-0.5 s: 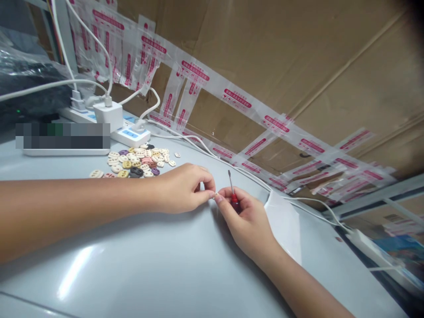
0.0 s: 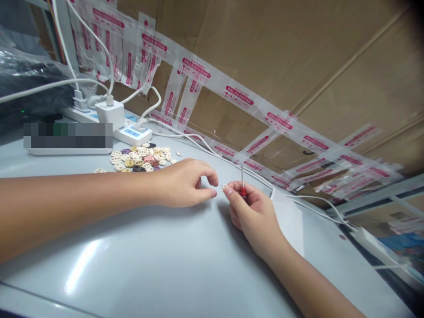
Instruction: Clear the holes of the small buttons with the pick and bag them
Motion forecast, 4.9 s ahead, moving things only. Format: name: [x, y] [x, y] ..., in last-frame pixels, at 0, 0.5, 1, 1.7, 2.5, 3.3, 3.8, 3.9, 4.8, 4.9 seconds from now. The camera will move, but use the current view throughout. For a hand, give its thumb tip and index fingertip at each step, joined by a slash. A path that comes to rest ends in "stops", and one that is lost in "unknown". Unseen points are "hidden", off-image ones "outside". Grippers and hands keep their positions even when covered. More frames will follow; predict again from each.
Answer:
cream oval button: hidden [202, 196] [202, 196] [202, 196] [203, 196] [214, 181] [219, 185] [220, 185] [225, 183] [225, 183]
tiny cream button: [225, 187] [231, 182] [231, 182] [232, 182] [233, 182] [223, 189] hidden hidden hidden hidden
left hand: [215, 191]/[216, 188] [197, 172]/[199, 185] [198, 189]/[194, 192] [228, 167]/[202, 163] [203, 203]/[201, 202] [216, 187]/[216, 183] [220, 193]/[217, 185] [220, 195]/[218, 186] [222, 188]/[221, 188] [222, 188]/[222, 188]
right hand: [223, 186]/[226, 194] [230, 181]/[234, 190] [230, 181]/[234, 190] [230, 180]/[235, 190] [231, 180]/[237, 189] [222, 187]/[226, 195] [222, 187]/[224, 196] [222, 187]/[224, 196] [227, 185]/[228, 192] [227, 184]/[229, 192]

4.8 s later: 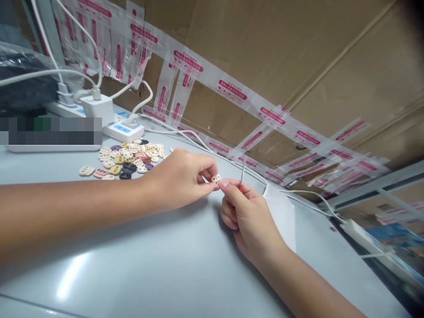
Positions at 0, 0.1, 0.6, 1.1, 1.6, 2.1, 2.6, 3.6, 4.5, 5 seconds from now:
left hand: [214, 183]/[213, 184] [214, 183]/[214, 184] [210, 185]/[214, 188] [208, 185]/[213, 187] [207, 185]/[213, 189] [210, 189]/[214, 190] [210, 190]/[214, 195] [205, 181]/[209, 191] [203, 192]/[201, 195] [201, 193]/[201, 197]
right hand: [219, 180]/[221, 188] [219, 180]/[221, 188] [217, 182]/[219, 188] [215, 182]/[212, 190] [215, 184]/[216, 190] [215, 183]/[219, 193] [214, 185]/[220, 195] [215, 185]/[222, 193] [212, 188]/[217, 196] [213, 188]/[218, 196]

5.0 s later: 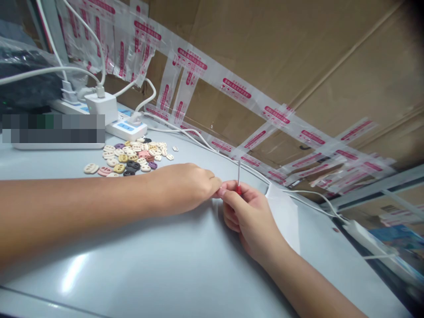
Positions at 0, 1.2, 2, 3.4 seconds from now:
red-handled metal pick: [238, 186] [284, 241] [284, 249] [289, 248]
small white bag: [284, 215] [273, 220] [272, 216] [273, 214]
left hand: [204, 192]/[205, 196] [198, 199]/[188, 205] [199, 207]/[190, 213] [198, 207]/[188, 213]
right hand: [217, 187]/[222, 195] [271, 249]/[279, 265] [271, 244]/[268, 239] [273, 242]/[269, 239]

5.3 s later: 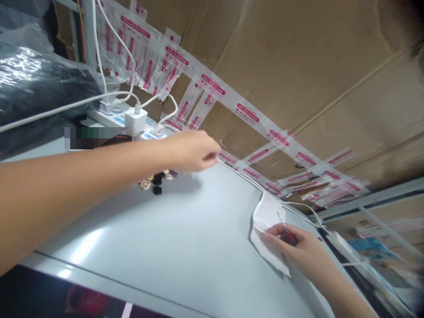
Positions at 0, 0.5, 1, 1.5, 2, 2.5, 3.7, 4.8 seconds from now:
red-handled metal pick: [288, 232] [258, 187] [248, 192] [247, 195] [236, 204] [238, 202] [233, 206] [260, 207]
small white bag: [268, 224] [283, 209] stops
left hand: [214, 161]/[205, 165] [186, 167]/[189, 172] [213, 181]/[216, 184] [223, 195]/[227, 194] [235, 196]/[233, 191] [234, 194]/[233, 189] [228, 199]/[227, 202] [234, 205]/[232, 203]
right hand: [263, 231]/[269, 240] [249, 187]/[251, 207] [245, 195]/[246, 212] [245, 198]/[237, 210] [238, 210]/[228, 220] [239, 207]/[228, 217] [235, 215]/[245, 233] [243, 206]/[241, 215]

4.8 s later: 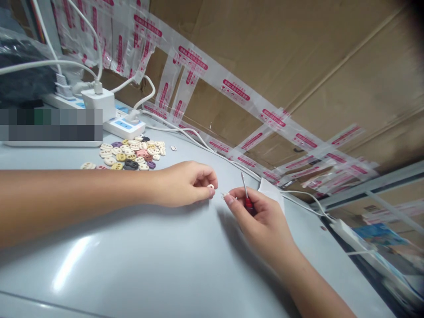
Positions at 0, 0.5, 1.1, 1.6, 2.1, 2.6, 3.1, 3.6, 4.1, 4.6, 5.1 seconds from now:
cream round button: [211, 187] hidden hidden [210, 188] [210, 187] [209, 188] [208, 189] [214, 187] [218, 196] [217, 206] [218, 204]
left hand: [216, 196]/[215, 193] [217, 198]/[216, 203] [216, 199]/[213, 204] [216, 196]/[215, 200] [218, 194]/[217, 198] [214, 200]/[212, 204] [218, 197]/[215, 196] [217, 190]/[219, 189] [225, 199]/[220, 194] [218, 213]/[227, 210] [220, 213]/[227, 208]
right hand: [228, 196]/[227, 207] [223, 199]/[224, 209] [221, 198]/[223, 209] [221, 198]/[223, 207] [223, 196]/[223, 204] [222, 200]/[221, 209] [224, 196]/[223, 206] [225, 192]/[227, 202] [221, 196]/[222, 207] [220, 206]/[223, 214] [222, 200]/[225, 209]

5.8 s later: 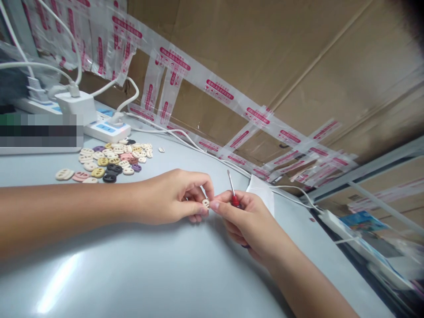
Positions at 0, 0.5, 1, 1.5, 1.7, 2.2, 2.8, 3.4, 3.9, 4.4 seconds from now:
red-handled metal pick: [234, 196] [239, 196] [243, 197] [239, 198] [236, 198] [215, 201] [214, 206] [221, 199] [228, 193] [217, 199]
cream round button: [206, 203] [209, 200] [213, 195] [212, 193] [212, 192] [207, 191] [208, 196] [209, 189] [211, 189] [212, 186]
left hand: [208, 211]/[210, 207] [211, 211]/[214, 203] [213, 201]/[219, 200] [215, 194]/[224, 199] [213, 194]/[223, 199] [208, 193]/[215, 191] [204, 199]/[214, 204] [211, 191]/[216, 192] [213, 194]/[219, 193] [214, 190]/[219, 188]
right hand: [208, 201]/[217, 211] [213, 196]/[218, 205] [215, 196]/[218, 207] [213, 193]/[217, 206] [214, 193]/[215, 210] [215, 206]/[214, 235] [215, 212]/[220, 245] [222, 204]/[217, 233] [218, 199]/[219, 223] [216, 202]/[215, 235]

